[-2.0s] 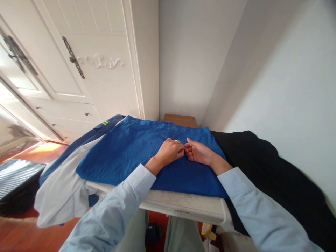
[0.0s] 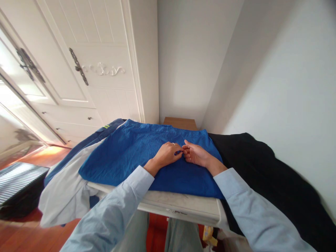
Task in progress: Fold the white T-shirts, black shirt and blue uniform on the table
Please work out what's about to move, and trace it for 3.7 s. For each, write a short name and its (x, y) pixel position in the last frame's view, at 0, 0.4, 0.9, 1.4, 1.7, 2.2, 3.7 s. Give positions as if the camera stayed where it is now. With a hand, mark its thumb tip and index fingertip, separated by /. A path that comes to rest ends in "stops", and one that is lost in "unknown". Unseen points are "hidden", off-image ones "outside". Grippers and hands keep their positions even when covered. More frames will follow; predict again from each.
plain royal blue garment: (152, 155) (152, 155) (152, 155) (152, 155) (152, 155) (152, 155) (166, 188)
left hand: (181, 153)/(183, 153) (182, 154)/(179, 155) (181, 153)/(179, 155) (181, 153)/(179, 154) (182, 161)/(181, 161) (207, 204)/(201, 178) outside
right hand: (184, 141)/(183, 148) (183, 141)/(183, 149) (183, 141)/(183, 149) (181, 143)/(182, 149) (183, 151)/(183, 147) (184, 147)/(186, 145) (216, 153)/(208, 161)

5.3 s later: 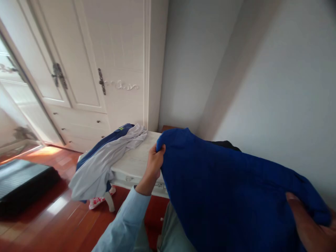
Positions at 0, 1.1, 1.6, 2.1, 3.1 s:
plain royal blue garment: (236, 196) (230, 169) (230, 169) (222, 166) (222, 168)
left hand: (169, 144)/(167, 143) (193, 133)/(191, 131) (199, 140)/(197, 138) (199, 139)/(193, 138) (195, 138)/(191, 138)

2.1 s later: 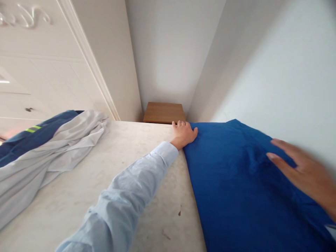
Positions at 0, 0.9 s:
left hand: (197, 128)/(187, 124) (190, 126)/(184, 127)

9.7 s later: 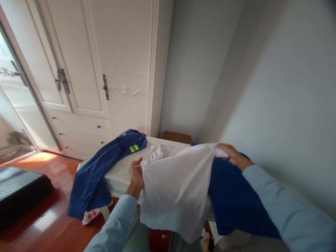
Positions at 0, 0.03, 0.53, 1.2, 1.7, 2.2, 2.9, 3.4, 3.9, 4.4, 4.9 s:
left hand: (141, 161)/(143, 160) (142, 160)/(143, 159) (163, 166)/(160, 160) (148, 153)/(146, 151) (148, 163)/(147, 164) (138, 166)/(138, 168) (148, 159)/(148, 158) (156, 169)/(154, 161) (163, 158)/(159, 153) (162, 154)/(158, 148) (162, 153)/(158, 147)
right hand: (215, 145)/(217, 147) (214, 150)/(218, 151) (213, 161)/(214, 162) (222, 162)/(224, 160) (194, 167)/(191, 159) (169, 162)/(169, 155) (169, 160)/(170, 154) (171, 160)/(170, 154) (177, 159)/(178, 152) (179, 155)/(180, 149) (188, 154)/(190, 147)

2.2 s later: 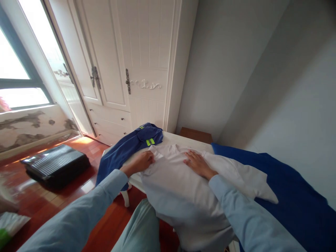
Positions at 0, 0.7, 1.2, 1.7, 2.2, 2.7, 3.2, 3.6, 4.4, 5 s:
white T-shirt with CHINA print: (186, 193) (184, 190) (186, 185) (186, 188) (185, 184) (188, 185) (188, 184) (188, 183) (189, 186) (188, 187)
left hand: (152, 160)/(152, 162) (162, 155)/(163, 154) (169, 165)/(168, 157) (178, 156)/(174, 149) (177, 151)/(174, 144) (177, 150)/(174, 143) (177, 150)/(174, 143) (178, 148)/(179, 150) (198, 169)/(195, 159) (198, 169)/(195, 159)
right hand: (184, 160)/(184, 153) (184, 159)/(185, 152) (186, 159)/(186, 152) (194, 158)/(196, 150) (196, 154)/(198, 148) (207, 155)/(209, 147) (254, 170)/(256, 172) (260, 161)/(262, 163) (266, 176)/(267, 176) (228, 172)/(226, 163)

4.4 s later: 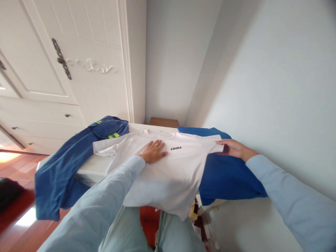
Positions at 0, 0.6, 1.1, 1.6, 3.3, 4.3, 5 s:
white T-shirt with CHINA print: (162, 170) (160, 171) (160, 171) (159, 170) (163, 180) (162, 178) (163, 175)
right hand: (214, 144)/(214, 144) (189, 148)/(188, 141) (191, 161)/(188, 149) (196, 165)/(202, 152) (203, 231)/(200, 231) (185, 144)/(180, 140) (195, 137)/(194, 137)

